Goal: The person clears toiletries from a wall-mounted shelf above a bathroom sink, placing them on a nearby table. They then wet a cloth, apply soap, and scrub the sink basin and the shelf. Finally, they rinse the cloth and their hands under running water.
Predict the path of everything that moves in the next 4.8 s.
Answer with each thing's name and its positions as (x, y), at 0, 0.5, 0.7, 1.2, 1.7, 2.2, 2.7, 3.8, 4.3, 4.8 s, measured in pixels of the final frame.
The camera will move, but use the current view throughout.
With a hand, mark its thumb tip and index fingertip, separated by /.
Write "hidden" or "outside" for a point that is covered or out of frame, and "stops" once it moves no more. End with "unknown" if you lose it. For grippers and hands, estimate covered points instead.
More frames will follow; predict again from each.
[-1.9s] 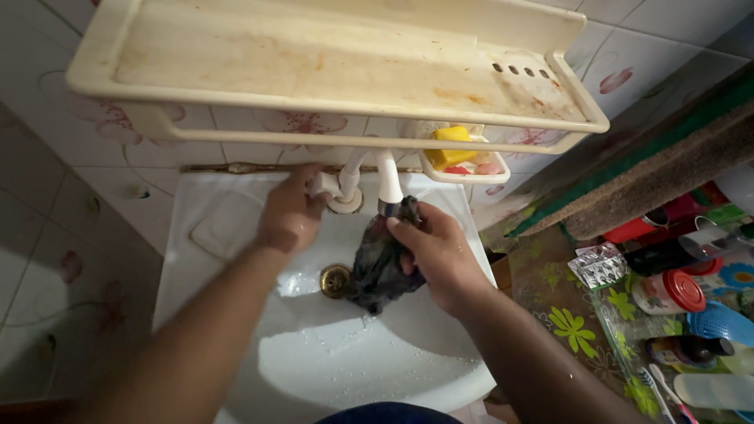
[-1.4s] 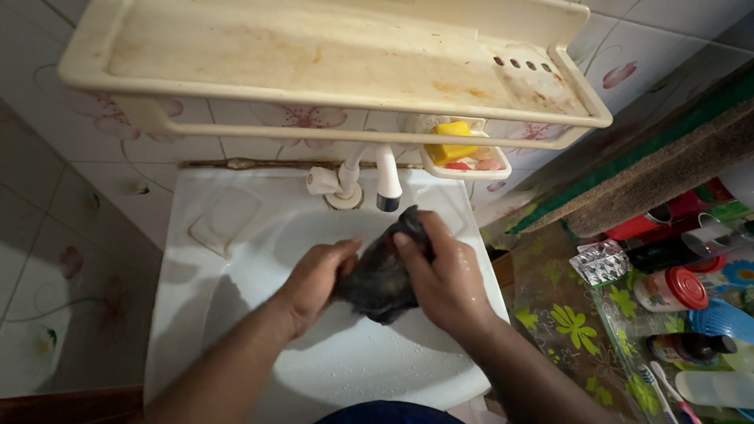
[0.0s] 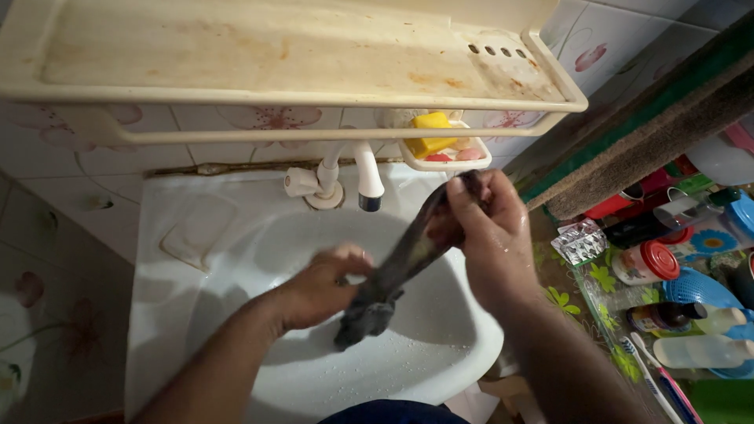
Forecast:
dark wet cloth: (403, 261) (380, 270) (384, 269) (354, 277) (324, 291) (300, 283) (321, 277) (337, 276) (349, 275) (353, 281)
yellow soap bar: (431, 132) (431, 132) (431, 132) (431, 132) (413, 130) (428, 127) (455, 157) (431, 152) (415, 226) (382, 290)
left hand: (382, 284)/(383, 274) (376, 245)/(409, 268) (379, 269)/(403, 293) (372, 318)/(382, 289) (304, 243)/(364, 241) (272, 237)/(334, 232) (288, 235)/(353, 232) (309, 232)/(364, 229) (332, 229)/(388, 228) (371, 238)/(385, 246)
right hand: (455, 181)/(455, 193) (438, 186)/(449, 186) (454, 164)/(465, 163) (420, 216)/(421, 220) (396, 151)/(428, 106) (396, 141)/(443, 99) (439, 150)/(468, 139) (430, 175)/(437, 128) (399, 225)/(403, 204) (430, 250)/(398, 254)

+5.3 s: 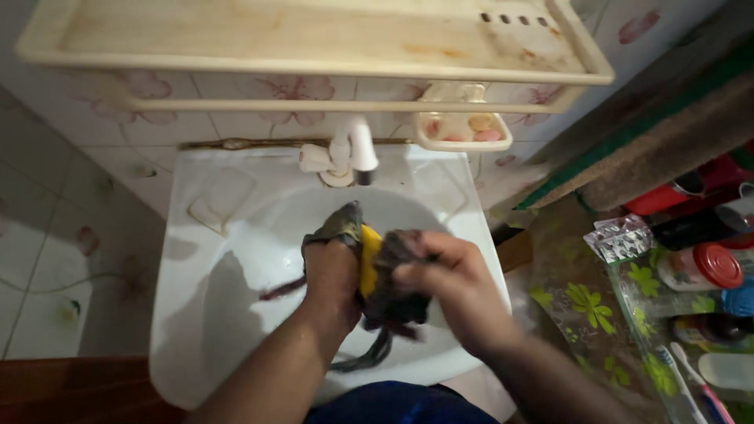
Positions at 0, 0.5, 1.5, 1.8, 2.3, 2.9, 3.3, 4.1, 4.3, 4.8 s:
dark wet cloth: (386, 280) (435, 274) (392, 284) (375, 266) (326, 238) (359, 231) (358, 257) (369, 276) (370, 233) (386, 221)
yellow soap bar: (369, 259) (366, 259) (358, 260) (352, 252) (318, 260) (321, 266) (323, 270) (357, 239) (379, 228) (419, 209)
left hand: (356, 213)/(367, 223) (427, 234)/(457, 232) (289, 217)/(317, 219) (316, 193)/(362, 190) (300, 246)/(310, 219) (349, 226)/(350, 194) (267, 232)/(303, 226) (311, 202)/(352, 209) (341, 207)/(378, 200) (426, 223)/(417, 221)
right hand: (406, 274)/(394, 266) (439, 216)/(411, 220) (426, 238)/(383, 226) (380, 276)/(361, 267) (411, 301)/(409, 297) (379, 219)/(393, 171) (372, 267)/(357, 247) (392, 233)/(365, 219) (426, 206)/(381, 191) (443, 208)/(393, 212)

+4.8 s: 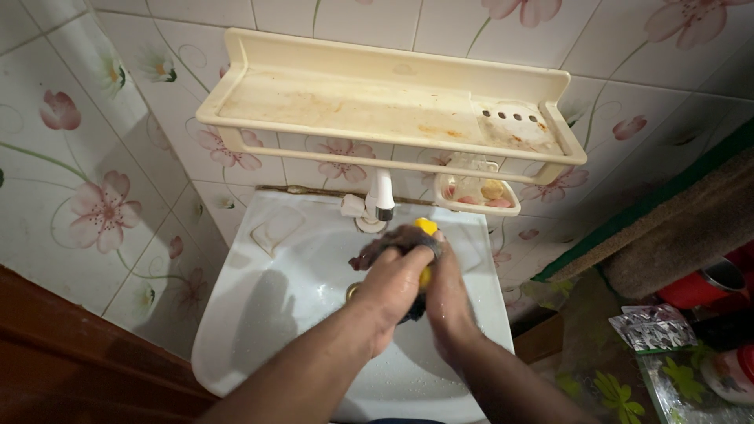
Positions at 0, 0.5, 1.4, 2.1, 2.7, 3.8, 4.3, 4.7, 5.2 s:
dark wet cloth: (398, 247) (439, 246) (410, 300) (413, 295) (396, 290) (384, 305) (350, 323) (350, 318) (380, 308)
yellow soap bar: (425, 241) (447, 235) (420, 253) (416, 267) (422, 287) (409, 279) (489, 184) (471, 182) (474, 181)
left hand: (425, 248)/(425, 254) (452, 248)/(441, 258) (397, 232)/(408, 248) (413, 254)/(410, 232) (392, 267)/(402, 256) (365, 262)/(399, 272) (328, 284)/(354, 291) (326, 277)/(354, 283) (385, 312)/(374, 294)
right hand: (442, 241)/(406, 244) (461, 226)/(427, 229) (450, 237)/(411, 235) (427, 270)/(400, 277) (418, 280)/(412, 265) (393, 295)/(398, 252) (475, 192)/(486, 144) (469, 187)/(478, 153) (391, 289)/(361, 290)

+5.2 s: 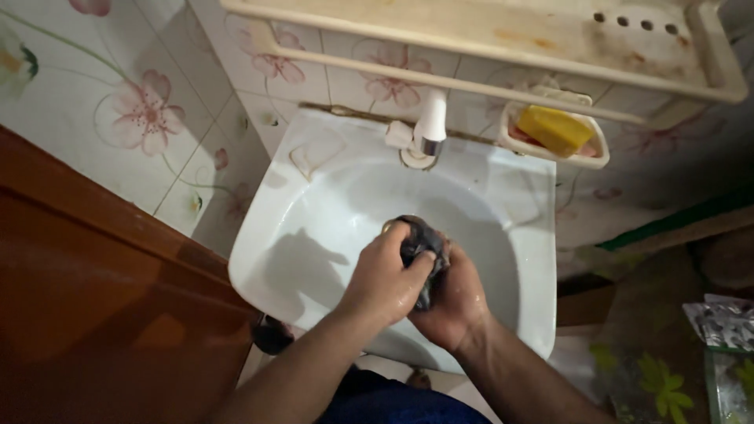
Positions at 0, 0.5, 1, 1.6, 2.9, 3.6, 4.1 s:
dark wet cloth: (422, 253) (382, 184) (387, 199) (328, 171) (309, 154) (295, 142) (319, 151)
left hand: (428, 259)/(417, 237) (359, 191)/(383, 188) (396, 197)/(382, 198) (279, 186)/(279, 166) (284, 197)/(276, 148) (289, 235)/(297, 198) (270, 185)/(273, 145)
right hand: (438, 234)/(403, 230) (365, 174)/(391, 170) (392, 180)/(374, 188) (329, 179)/(338, 157) (315, 153)/(305, 134) (297, 142)/(293, 132) (325, 157)/(319, 143)

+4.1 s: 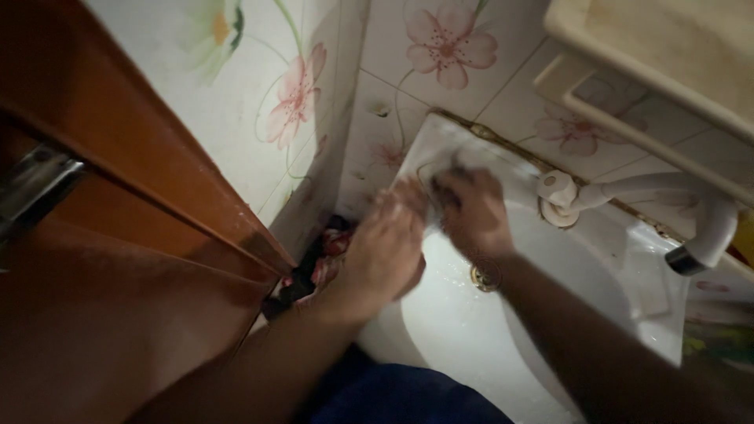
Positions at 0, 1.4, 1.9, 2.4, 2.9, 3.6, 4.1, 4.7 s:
dark wet cloth: (445, 186) (431, 168) (431, 188) (419, 185) (421, 171) (430, 188) (429, 179) (426, 172)
left hand: (405, 227)/(424, 184) (414, 288)/(402, 285) (420, 286)/(411, 276) (421, 259)/(421, 259) (410, 221)/(418, 218) (409, 209)/(411, 176) (408, 213)/(410, 200) (411, 215)/(412, 196)
right hand: (451, 196)/(447, 177) (436, 176)/(426, 166) (439, 185)/(423, 174) (435, 202)/(413, 191) (426, 174)/(416, 164) (433, 201)/(421, 180) (438, 186)/(427, 168) (422, 167)/(419, 155)

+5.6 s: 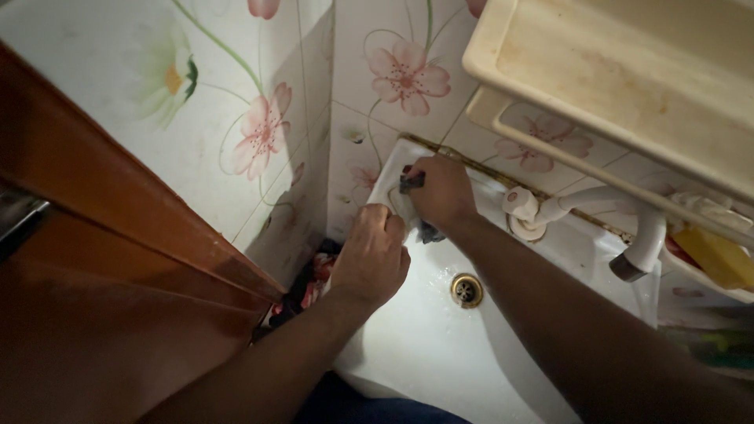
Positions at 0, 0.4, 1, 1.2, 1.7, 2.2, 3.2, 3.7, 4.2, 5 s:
dark wet cloth: (415, 194) (461, 271) (406, 216) (400, 199) (412, 217) (398, 193) outside outside (687, 72) outside
left hand: (398, 246)/(397, 231) (399, 253)/(404, 213) (411, 292)/(404, 289) (411, 293)/(401, 291) (409, 290)/(402, 287) (409, 279)/(411, 257) (438, 230)/(466, 189) (443, 224)/(462, 182) (444, 221)/(465, 180) (448, 227)/(464, 181)
right hand: (410, 187)/(412, 175) (456, 247)/(460, 240) (407, 223)/(398, 204) (397, 201)/(395, 186) (406, 220)/(405, 208) (391, 198)/(395, 188) outside outside (686, 125)/(667, 102) outside

